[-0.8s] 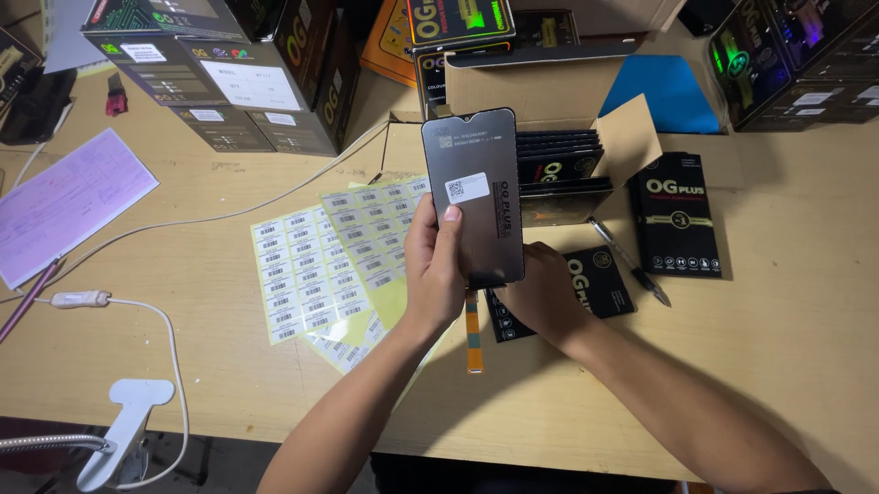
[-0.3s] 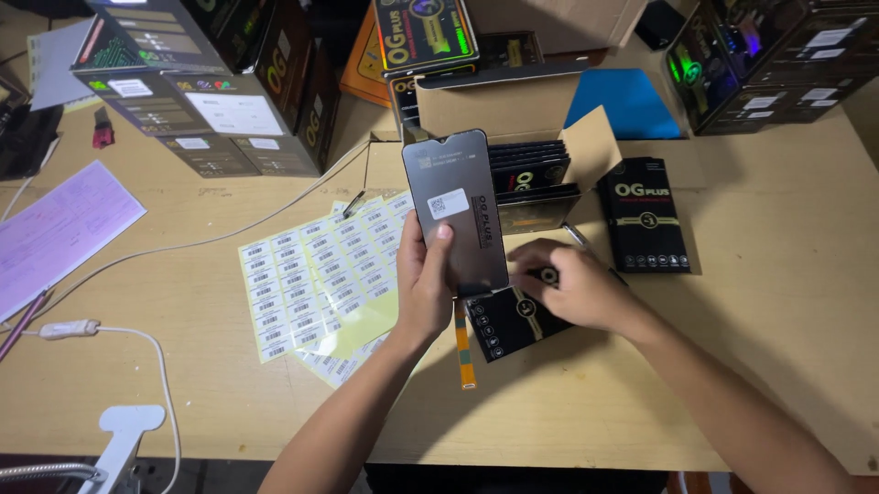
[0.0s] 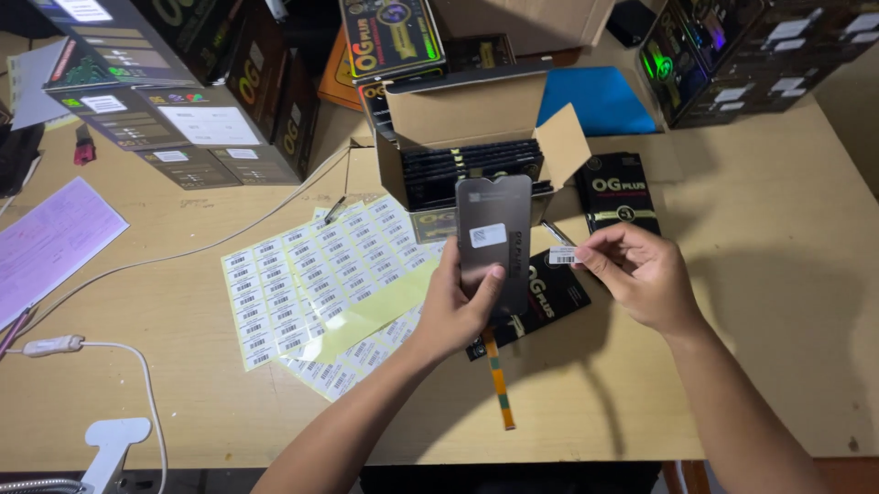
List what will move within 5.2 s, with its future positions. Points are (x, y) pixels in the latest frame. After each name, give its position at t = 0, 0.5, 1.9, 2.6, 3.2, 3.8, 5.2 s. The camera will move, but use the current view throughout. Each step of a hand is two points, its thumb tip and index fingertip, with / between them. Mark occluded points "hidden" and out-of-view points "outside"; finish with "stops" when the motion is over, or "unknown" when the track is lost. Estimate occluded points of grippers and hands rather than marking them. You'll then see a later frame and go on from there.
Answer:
phone screen with orange flex cable: (494, 247) (534, 273) (511, 269) (513, 274) (516, 291) (510, 289) (509, 289)
small white barcode sticker: (562, 255) (536, 287) (515, 275) (517, 274) (521, 292) stops
pen with black grip: (564, 240) (564, 240) (564, 240) (605, 264) (610, 284) (605, 289) (603, 295)
left hand: (502, 271)/(491, 257) (536, 306)/(522, 289) (501, 262)/(513, 256) (508, 268)/(508, 244) (538, 294)/(528, 286) (535, 297)/(524, 283) (533, 300)/(523, 287)
right hand: (581, 253)/(582, 248) (547, 280)/(558, 278) (572, 280)/(569, 262) (607, 291)/(616, 277) (537, 288)/(548, 283) (538, 273)/(556, 289) (540, 270)/(561, 293)

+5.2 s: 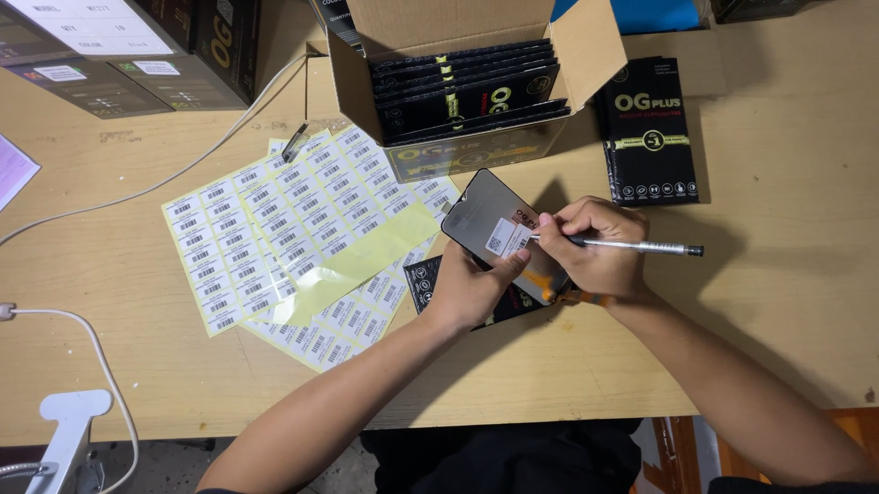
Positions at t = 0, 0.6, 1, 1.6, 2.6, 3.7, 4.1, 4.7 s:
pen with black grip: (618, 246) (618, 247) (618, 243) (632, 242) (633, 254) (630, 256) (631, 254) (681, 223)
left hand: (533, 250)/(521, 233) (532, 250)/(520, 233) (529, 250)/(518, 234) (527, 261)/(530, 246) (529, 258)/(529, 254) (527, 261)/(531, 249) (528, 259)/(529, 250) (526, 262)/(521, 266)
right hand: (544, 214)/(567, 241) (545, 214)/(569, 243) (542, 214)/(567, 241) (537, 239)/(560, 242) (547, 225)/(574, 254) (547, 222)/(576, 253) (547, 224)/(575, 253) (636, 189)/(611, 226)

